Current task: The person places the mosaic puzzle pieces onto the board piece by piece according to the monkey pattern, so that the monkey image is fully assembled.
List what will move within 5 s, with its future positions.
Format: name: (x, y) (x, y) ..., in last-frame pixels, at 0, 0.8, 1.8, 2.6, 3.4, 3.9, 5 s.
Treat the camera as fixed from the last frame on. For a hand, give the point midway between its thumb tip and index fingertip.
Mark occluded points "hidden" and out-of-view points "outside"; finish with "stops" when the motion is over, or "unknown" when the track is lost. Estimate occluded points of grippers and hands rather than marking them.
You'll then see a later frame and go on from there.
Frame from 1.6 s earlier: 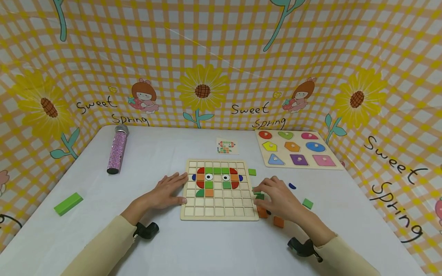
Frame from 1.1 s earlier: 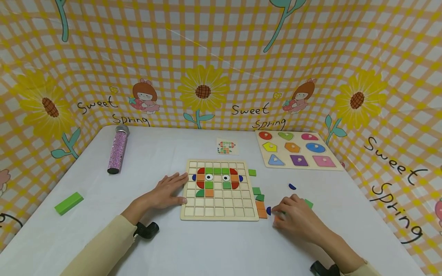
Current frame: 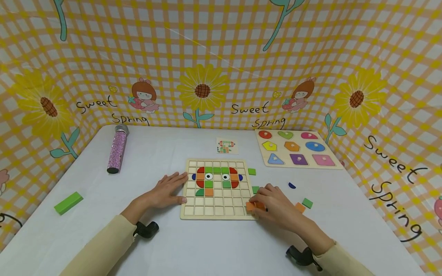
orange square tile: (251, 206) (220, 193) stops
light green square tile: (251, 171) (251, 171) (251, 171) (251, 171) (252, 172) (252, 171) (208, 198)
right hand: (261, 206) (232, 192) (232, 190) (261, 170) (264, 172) (265, 172) (221, 199)

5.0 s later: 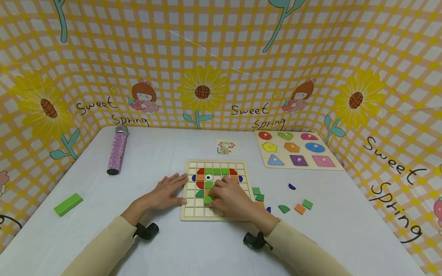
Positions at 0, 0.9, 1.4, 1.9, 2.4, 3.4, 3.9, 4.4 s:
light green square tile: (208, 199) (199, 201) stops
right hand: (221, 200) (212, 201) (213, 201) (236, 194) (266, 195) (275, 193) (267, 186) (270, 186)

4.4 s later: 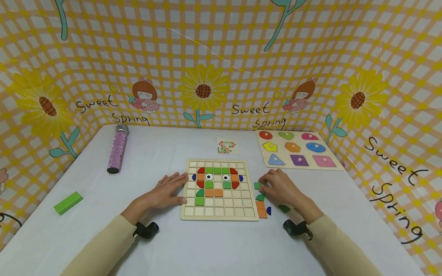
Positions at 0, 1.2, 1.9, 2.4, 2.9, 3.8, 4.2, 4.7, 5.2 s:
green square tile: (258, 186) (222, 201) (209, 202) stops
orange square tile: (300, 209) (300, 209) (300, 209) (300, 209) (301, 209) (301, 209) (300, 209) (291, 205) (256, 204)
right hand: (271, 185) (236, 200) (223, 200) (229, 199) (265, 203) (308, 208) (309, 206) (302, 205) (268, 204)

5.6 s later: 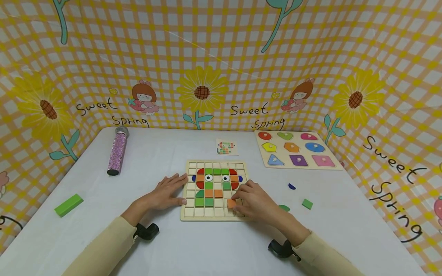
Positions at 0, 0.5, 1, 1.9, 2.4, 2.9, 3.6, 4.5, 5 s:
orange square tile: (232, 204) (220, 202) stops
green quarter-circle tile: (285, 208) (285, 208) (285, 208) (284, 208) (284, 209) (284, 208) (259, 205) (228, 201) (227, 202)
right hand: (244, 203) (233, 202) (231, 201) (266, 203) (291, 210) (292, 209) (269, 205) (237, 202) (237, 202)

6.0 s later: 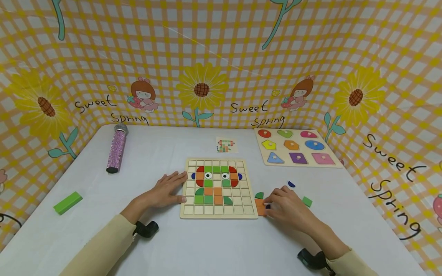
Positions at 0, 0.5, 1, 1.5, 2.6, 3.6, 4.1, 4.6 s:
orange square tile: (261, 211) (261, 211) (262, 214) (262, 214) (210, 209) (198, 210) stops
right hand: (275, 207) (277, 215) (276, 216) (275, 213) (225, 207) (214, 208) (247, 203) (296, 201)

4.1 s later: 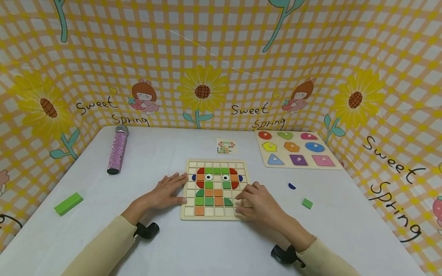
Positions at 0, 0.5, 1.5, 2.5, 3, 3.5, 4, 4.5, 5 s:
green square tile: (307, 203) (307, 203) (307, 202) (243, 198) (215, 208) (209, 210) stops
right hand: (248, 204) (296, 202) (319, 205) (257, 200) (230, 208) (224, 210) (225, 209) (251, 206) (267, 203)

